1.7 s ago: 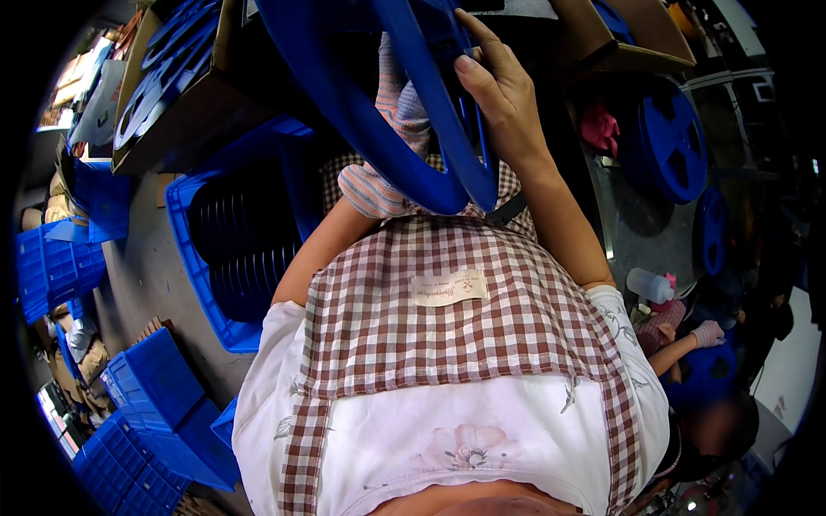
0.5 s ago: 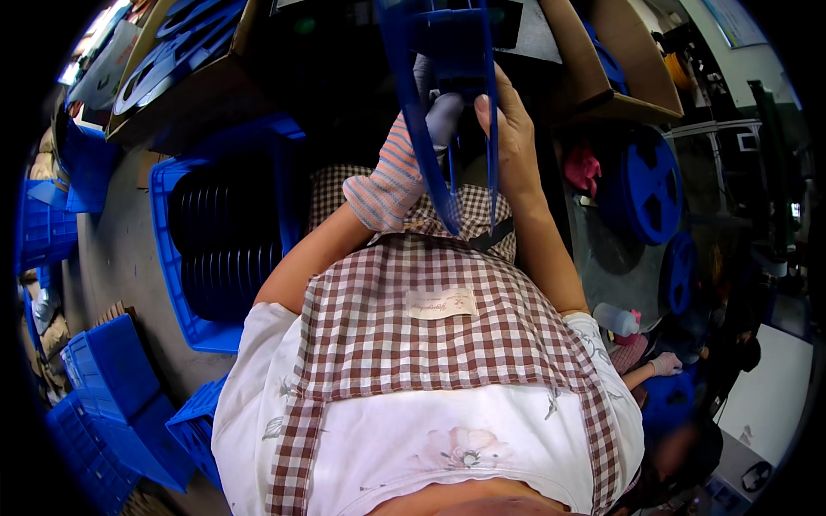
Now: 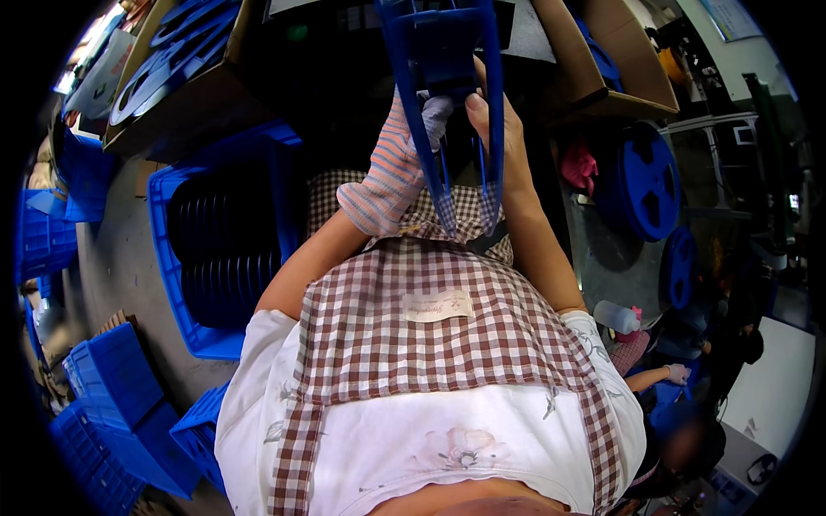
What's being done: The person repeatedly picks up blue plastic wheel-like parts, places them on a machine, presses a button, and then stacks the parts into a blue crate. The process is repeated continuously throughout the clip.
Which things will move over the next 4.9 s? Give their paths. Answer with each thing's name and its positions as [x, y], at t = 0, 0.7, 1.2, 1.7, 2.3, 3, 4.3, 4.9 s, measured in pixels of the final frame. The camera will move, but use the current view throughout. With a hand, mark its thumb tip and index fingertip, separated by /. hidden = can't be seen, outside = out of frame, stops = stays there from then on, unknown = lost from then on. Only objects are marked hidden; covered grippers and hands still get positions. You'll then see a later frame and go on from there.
blue plastic double-flanged reel: [447, 64] [376, 77] [385, 77] [383, 78] [386, 86] [420, 30] outside outside
left hand: [445, 101]/[429, 79] [398, 100]/[411, 69] [411, 109]/[413, 70] [414, 103]/[409, 61] [408, 122]/[401, 72] [393, 60]/[391, 24] [320, 47]/[273, 13] [281, 85]/[256, 61]
right hand: [466, 97]/[468, 60] [452, 113]/[476, 46] [457, 117]/[488, 44] [454, 117]/[487, 45] [457, 109]/[464, 53] [472, 62]/outside [571, 40]/[600, 22] [538, 85]/[555, 70]

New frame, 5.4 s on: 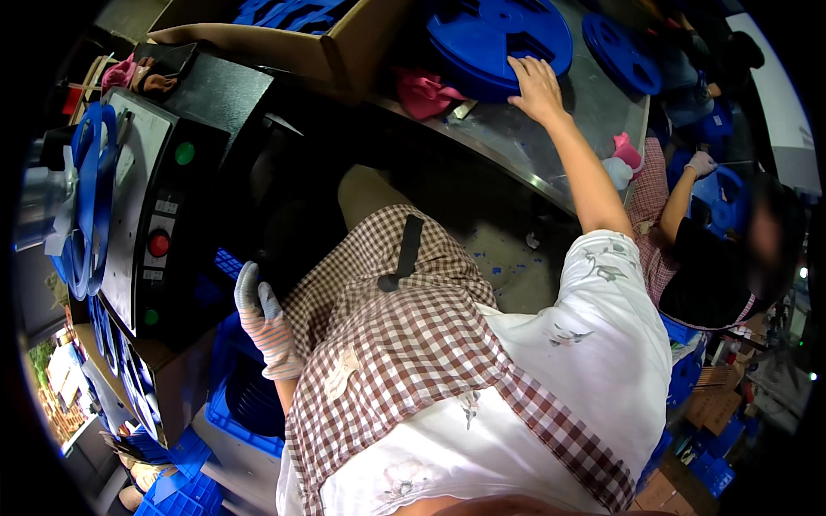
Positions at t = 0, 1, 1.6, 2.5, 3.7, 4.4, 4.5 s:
stack of blue plastic reel halves: [499, 36] [472, 41] [490, 22] [502, 41] [521, 22] [393, 80] [379, 83]
left hand: [262, 285]/[250, 268] [298, 274]/[298, 258] [306, 290]/[302, 274] [313, 285]/[310, 269] [316, 283]/[314, 265] [317, 269]/[317, 253] [317, 271]/[316, 256]
right hand: [511, 92]/[512, 55] [445, 33]/[463, 28] [442, 54]/[446, 34] [492, 104]/[480, 68] [550, 10]/[559, 4] [596, 46]/[568, 37] [580, 38]/[551, 31]

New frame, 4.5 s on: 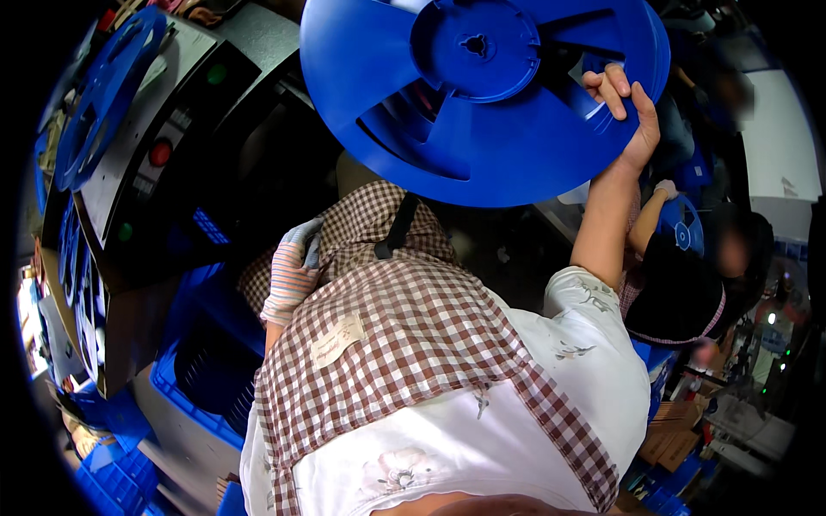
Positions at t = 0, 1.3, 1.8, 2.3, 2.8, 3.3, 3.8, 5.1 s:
blue plastic double-flanged reel: [110, 97] [110, 97] [110, 97] [110, 97] [110, 97] [100, 99] [65, 239] [201, 401]
stack of blue plastic reel halves: [480, 64] [43, 282] [49, 229] [65, 235] [65, 266] [45, 272] stops
left hand: [316, 239]/[319, 223] [119, 341]/[97, 358] [117, 319]/[90, 334] [112, 346]/[99, 348] [105, 343]/[89, 344] [104, 161]/[90, 132] unknown

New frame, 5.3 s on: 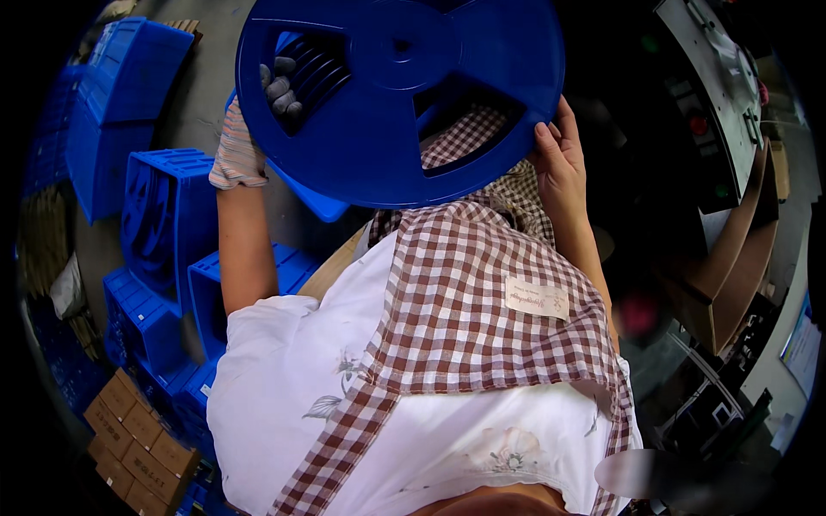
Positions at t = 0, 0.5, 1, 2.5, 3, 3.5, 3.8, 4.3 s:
blue plastic double-flanged reel: [401, 58] [394, 62] [305, 55] [361, 60] [361, 37] hidden hidden hidden
left hand: [260, 68]/[291, 62] [245, 71]/[278, 63] [185, 84]/[222, 50] [311, 24]/[317, 10] [359, 57]/[360, 44] unknown
right hand: [540, 121]/[546, 90] [536, 122]/[536, 92] [513, 123]/[523, 93] [558, 177]/[570, 159] [554, 189]/[569, 172] [562, 194]/[579, 178] [559, 221]/[574, 207] [763, 176]/[747, 120]

